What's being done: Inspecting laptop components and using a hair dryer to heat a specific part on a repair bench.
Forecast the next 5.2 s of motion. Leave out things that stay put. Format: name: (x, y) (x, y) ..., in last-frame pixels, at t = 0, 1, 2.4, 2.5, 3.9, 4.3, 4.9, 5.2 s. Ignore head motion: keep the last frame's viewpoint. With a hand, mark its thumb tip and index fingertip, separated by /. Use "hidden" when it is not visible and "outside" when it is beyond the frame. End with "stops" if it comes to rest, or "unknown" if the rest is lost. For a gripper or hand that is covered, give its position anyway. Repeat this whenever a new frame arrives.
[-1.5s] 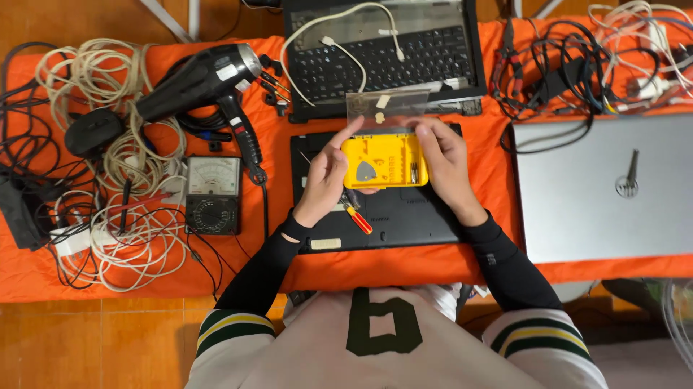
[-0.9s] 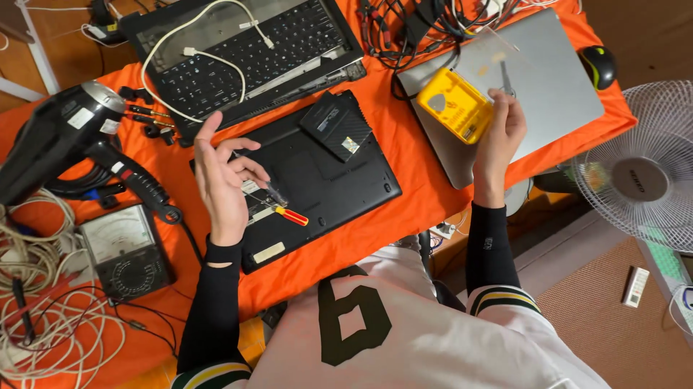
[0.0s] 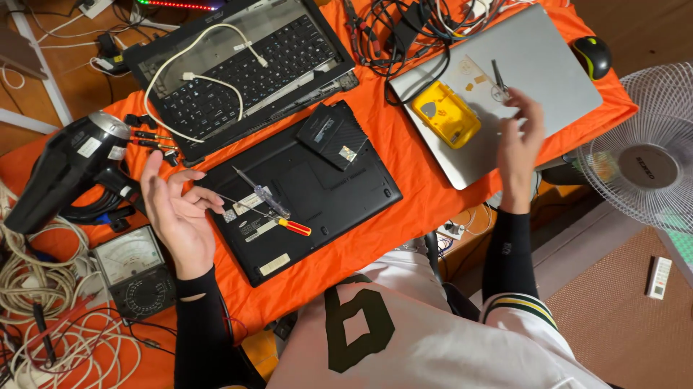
black SSD drive: (332, 137) (332, 137) (73, 228) (45, 241) (128, 183) (143, 193) (147, 198) (136, 188)
black hair dryer: (74, 164) (74, 164) (74, 164) (74, 164) (271, 107) (286, 98) (280, 114) (279, 131)
left hand: (149, 182)/(156, 151) (170, 194)/(176, 168) (10, 280)/(30, 203) outside/(19, 206) (78, 206)/(96, 150) (107, 217)/(140, 168) (133, 226)/(127, 179) (146, 210)/(84, 176)
right hand: (504, 120)/(506, 95) (363, 161)/(389, 121) (145, 182)/(145, 150) (128, 186)/(133, 157) (279, 158)/(279, 154) (286, 151)/(291, 143) (284, 159)/(294, 162) (283, 175)/(290, 178)

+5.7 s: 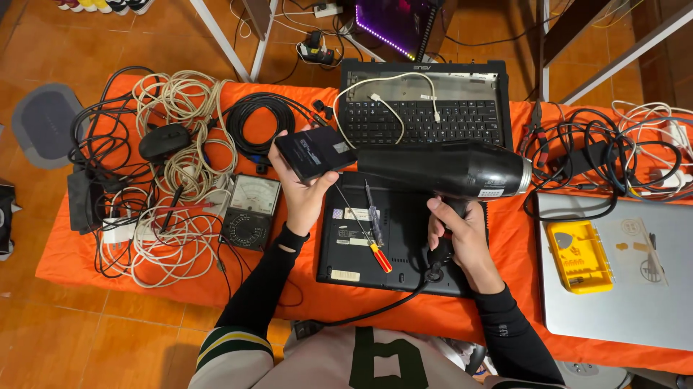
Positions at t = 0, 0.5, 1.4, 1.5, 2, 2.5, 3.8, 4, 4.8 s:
black SSD drive: (315, 152) (307, 145) (307, 141) (304, 141) (299, 142) (300, 139) (306, 142) stops
black hair dryer: (455, 170) (462, 160) (454, 161) (453, 163) (436, 127) (461, 122) (454, 128) stops
left hand: (335, 173)/(286, 132) (321, 162)/(273, 134) (314, 162)/(271, 124) (313, 161)/(273, 123) (310, 159)/(268, 125) (305, 154)/(274, 125) (310, 160)/(280, 125) stops
right hand: (433, 201)/(435, 207) (442, 191)/(442, 195) (434, 193)/(434, 198) (432, 194)/(432, 199) (421, 167)/(429, 175) (439, 165)/(443, 157) (437, 169)/(440, 166) stops

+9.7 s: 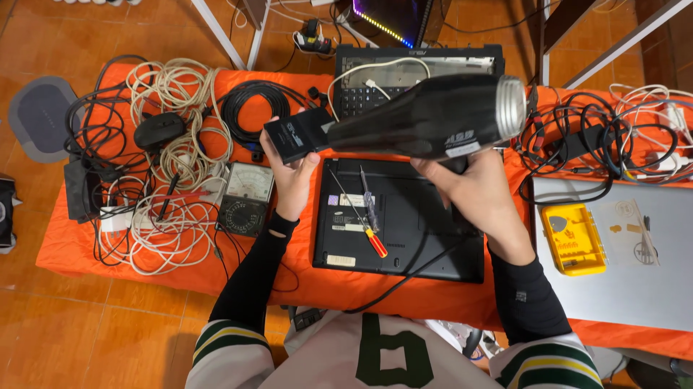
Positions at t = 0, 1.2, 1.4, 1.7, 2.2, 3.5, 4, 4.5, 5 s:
black SSD drive: (299, 134) (295, 135) (296, 134) (296, 136) (301, 141) (290, 145) (334, 166) (623, 198) outside
black hair dryer: (444, 117) (458, 110) (454, 110) (451, 110) (424, 121) (432, 125) (471, 144) (446, 116) (443, 130)
left hand: (316, 155)/(276, 118) (308, 159)/(270, 121) (308, 159)/(270, 121) (310, 159)/(270, 121) (326, 166)/(286, 117) (274, 138)/(289, 117) (326, 167)/(311, 144) (609, 197)/(610, 145) outside
right hand: (418, 163)/(420, 158) (415, 169)/(428, 150) (413, 166)/(427, 152) (415, 166)/(425, 153) (400, 169)/(408, 164) (405, 173)/(409, 168) (448, 177)/(452, 186) (455, 175)/(431, 157) (429, 171)/(433, 165)

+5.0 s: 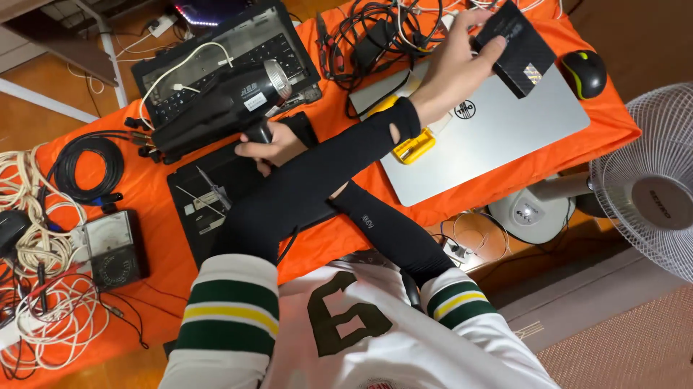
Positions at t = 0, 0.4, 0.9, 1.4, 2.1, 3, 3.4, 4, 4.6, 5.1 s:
black SSD drive: (515, 50) (515, 88) (514, 107) (493, 108) stops
black hair dryer: (230, 106) (233, 108) (232, 119) (228, 109) (233, 110) (227, 110) (233, 111) (238, 111) (240, 114) (243, 117)
left hand: (501, 38)/(493, 9) (496, 58)/(489, 33) (519, 83)/(525, 60) (325, 185)/(331, 173) (223, 168)/(220, 164) (226, 165)/(216, 161) (229, 182)/(215, 175) (239, 178)/(231, 167) (238, 178)/(234, 167) (238, 184)/(227, 173)
right hand: (240, 148)/(246, 141) (243, 150)/(249, 143) (241, 157)/(250, 154) (235, 152)/(246, 147) (239, 156)/(245, 153) (236, 158)/(239, 153) (234, 155)/(245, 148) (243, 158)/(249, 153) (247, 158)/(250, 156) (248, 163)/(254, 156)

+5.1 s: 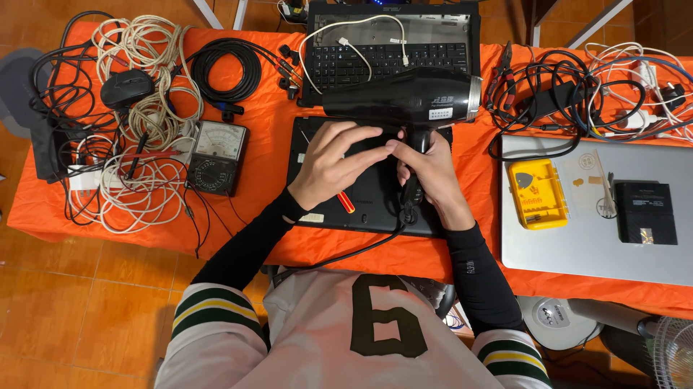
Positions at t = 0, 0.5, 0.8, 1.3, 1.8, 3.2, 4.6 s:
black hair dryer: (414, 98) (412, 102) (421, 97) (443, 99) (496, 156) (572, 214) (623, 227)
red and yellow screwdriver: (344, 200) (344, 200) (344, 200) (344, 200) (344, 200) (337, 184) (455, 182)
clear tester screwdriver: (337, 159) (337, 159) (337, 159) (337, 159) (337, 159) (334, 165) (466, 170)
left hand: (384, 160)/(390, 147) (390, 158)/(395, 140) (349, 123)/(351, 104) (317, 103)/(304, 106) (322, 99)/(322, 88) (317, 156)/(327, 149) (485, 165)/(486, 152)
right hand: (393, 143)/(399, 139) (396, 144)/(397, 142) (404, 134)/(408, 133) (423, 137)/(423, 142) (453, 186)/(456, 194) (513, 224)/(518, 227) (559, 233)/(557, 239)

